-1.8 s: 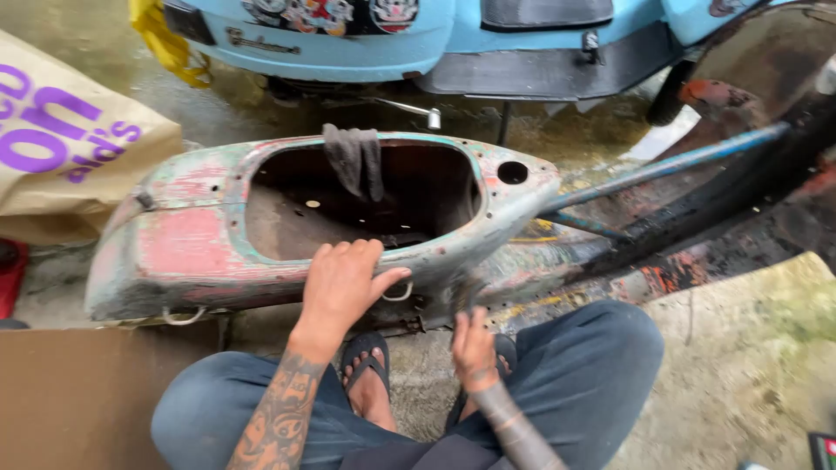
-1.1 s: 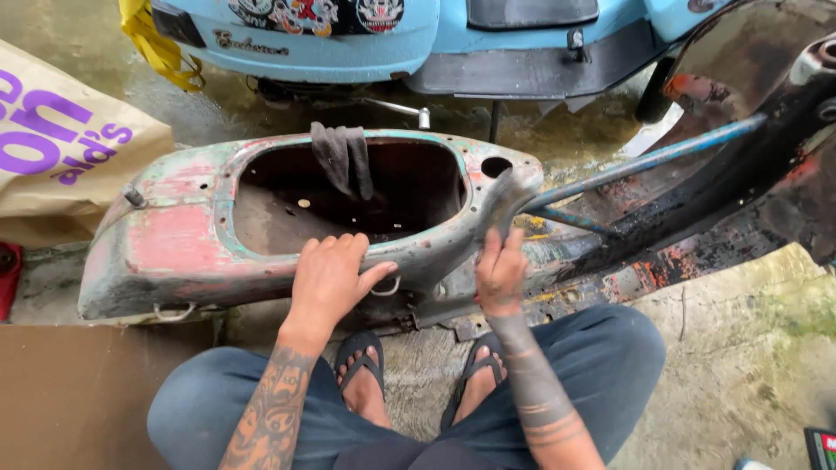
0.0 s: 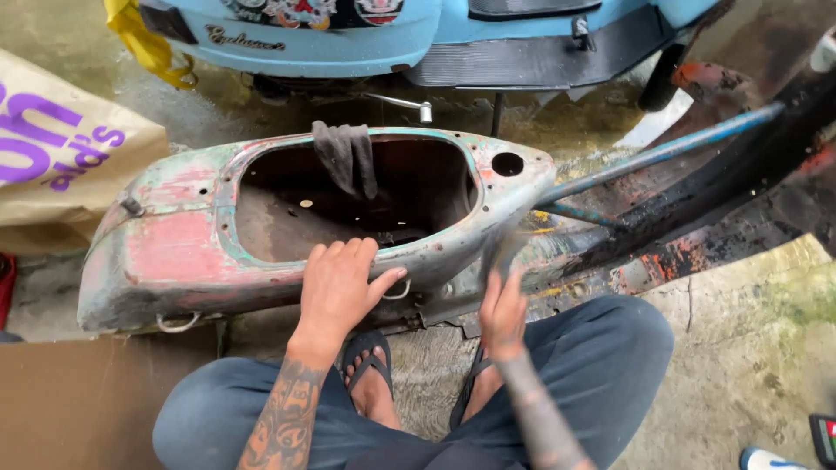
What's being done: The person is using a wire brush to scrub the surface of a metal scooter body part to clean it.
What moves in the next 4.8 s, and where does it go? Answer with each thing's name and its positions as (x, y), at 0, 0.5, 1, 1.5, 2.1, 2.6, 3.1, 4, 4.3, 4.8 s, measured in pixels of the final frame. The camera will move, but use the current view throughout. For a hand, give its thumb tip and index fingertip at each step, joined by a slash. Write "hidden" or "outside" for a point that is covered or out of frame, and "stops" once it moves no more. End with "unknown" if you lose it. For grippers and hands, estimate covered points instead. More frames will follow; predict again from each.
wire brush with red handle: (502, 268) (473, 307) (469, 310) (475, 307) (492, 266) (506, 243) (506, 226) (508, 229) (480, 301) (478, 291)
right hand: (489, 271)/(503, 265) (468, 321)/(480, 313) (460, 318)/(470, 314) (467, 317)/(478, 311) (482, 265)/(492, 271) (491, 252)/(507, 246) (495, 233)/(504, 234) (498, 236)/(507, 229) (470, 306)/(483, 300) (470, 297)/(490, 289)

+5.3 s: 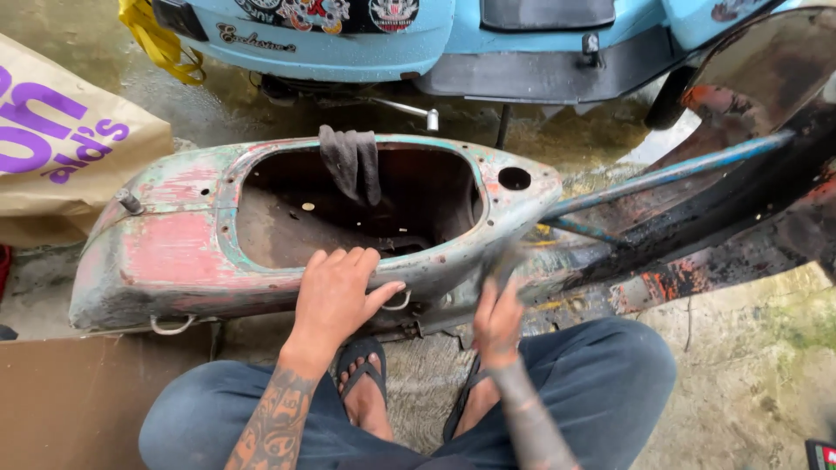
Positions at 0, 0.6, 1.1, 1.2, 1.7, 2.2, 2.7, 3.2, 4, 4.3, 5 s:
wire brush with red handle: (498, 278) (508, 241) (506, 246) (493, 284) (494, 291) (486, 302) (599, 185) (640, 206) (624, 194) (595, 212) (550, 232)
left hand: (399, 288)/(368, 275) (400, 290)/(370, 274) (400, 288)/(369, 274) (401, 288)/(370, 274) (402, 287)/(369, 273) (399, 285)/(368, 275) (401, 283)/(369, 270) (408, 280)/(362, 275) (431, 272)/(391, 260) (438, 271)/(390, 256) (438, 266)/(399, 248)
right hand: (481, 280)/(494, 271) (505, 251)/(518, 239) (497, 255)/(502, 252) (482, 291)/(491, 291) (487, 300)/(503, 290) (475, 310)/(491, 305) (605, 181)/(591, 178) (630, 210)/(646, 183) (614, 208)/(615, 196) (592, 211)/(595, 200) (556, 205)/(552, 209)

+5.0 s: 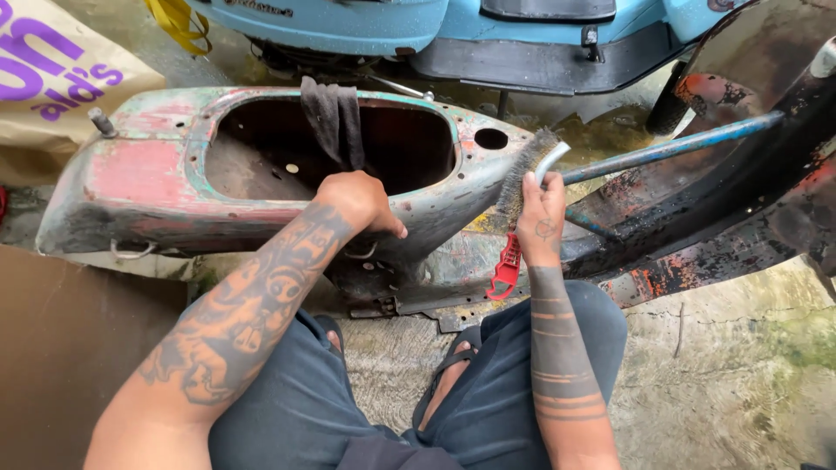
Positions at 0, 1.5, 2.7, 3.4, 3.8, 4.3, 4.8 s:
wire brush with red handle: (525, 206) (493, 226) (488, 223) (512, 219) (511, 209) (453, 251) (485, 225)
left hand: (405, 228)/(369, 211) (346, 235)/(325, 211) (351, 240)/(321, 224) stops
right hand: (532, 177)/(528, 183) (479, 212)/(479, 217) (480, 211)/(486, 210) (514, 195)/(522, 187) (514, 184)/(524, 177) (441, 232)/(453, 230) (491, 193)/(497, 186)

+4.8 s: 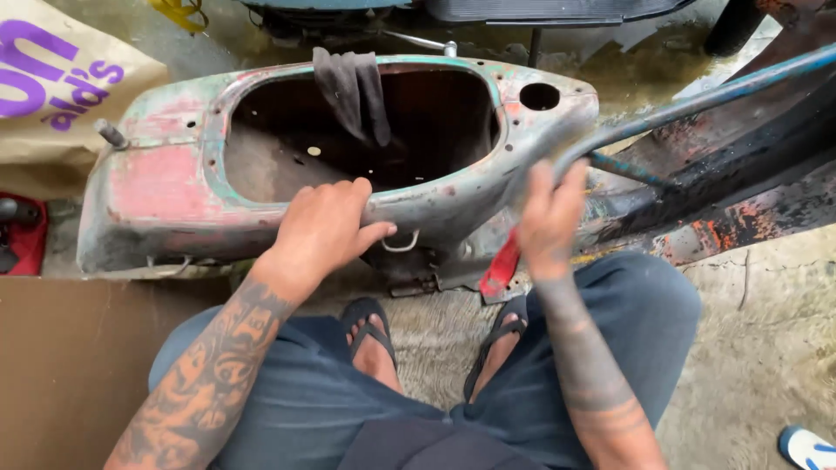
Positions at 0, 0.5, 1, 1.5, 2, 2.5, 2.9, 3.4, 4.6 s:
wire brush with red handle: (538, 202) (498, 221) (506, 222) (706, 146) (675, 174) (669, 184) (691, 186) (720, 202) (695, 202)
left hand: (387, 233)/(358, 212) (387, 234)/(358, 215) (391, 232)/(359, 205) (387, 231)/(344, 216) (390, 236)/(342, 218) (521, 189)/(543, 137) (578, 191)/(613, 161) (512, 181)/(528, 129) (424, 319)/(435, 284)
right hand: (544, 165)/(550, 154) (485, 199)/(493, 204) (499, 186)/(504, 182) (748, 114)/(732, 147) (710, 145)/(681, 156) (702, 149)/(678, 150) (736, 151)/(707, 155) (768, 166)/(727, 176) (734, 163)/(698, 175)

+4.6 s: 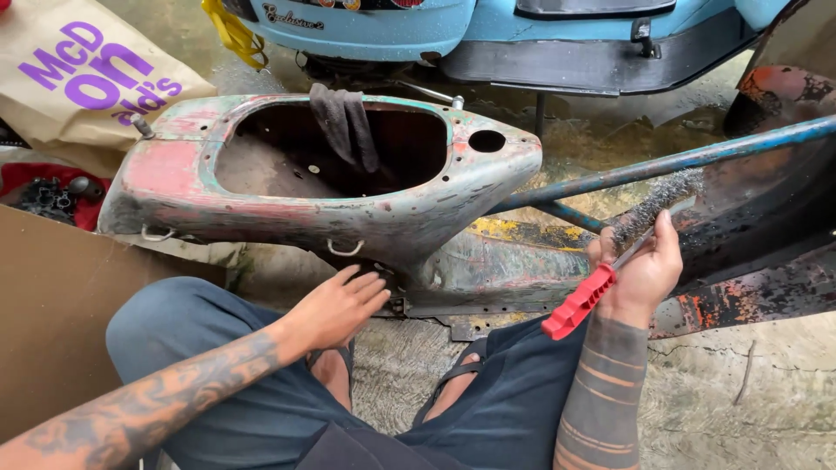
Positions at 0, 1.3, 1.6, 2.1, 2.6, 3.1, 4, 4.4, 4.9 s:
wire brush with red handle: (627, 251) (578, 234) (506, 230) (482, 251) (460, 273) (446, 284) (457, 277) (418, 298) (452, 274)
left hand: (369, 323)/(386, 293) (381, 215)/(375, 210) (359, 206)/(330, 211) (355, 221)/(333, 216) (352, 221)/(328, 215) (354, 222)/(330, 217) (354, 221)/(329, 214) (354, 221)/(328, 214) (352, 223)/(323, 217)
right hand: (664, 218)/(631, 225) (591, 204)/(589, 212) (512, 209)/(513, 219) (483, 229)/(510, 228) (474, 248)/(477, 252) (465, 254)/(473, 258) (479, 252)/(482, 252) (432, 277)/(432, 283) (475, 250)/(477, 250)

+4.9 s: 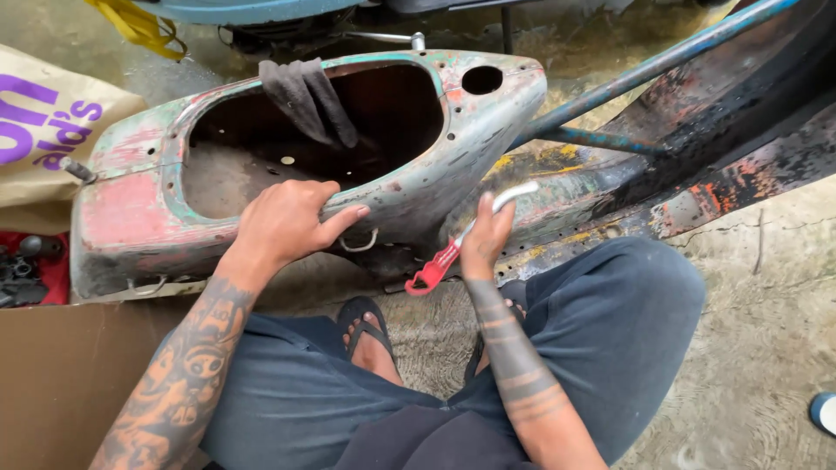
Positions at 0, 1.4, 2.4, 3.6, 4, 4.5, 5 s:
wire brush with red handle: (468, 232) (525, 240) (512, 230) (474, 233) (463, 242) (460, 242) (419, 276)
right hand: (485, 201)/(486, 200) (558, 213)/(554, 219) (545, 210)/(557, 202) (492, 208)/(493, 210) (482, 205)/(501, 208) (479, 214)/(478, 221) (433, 243)/(436, 235)

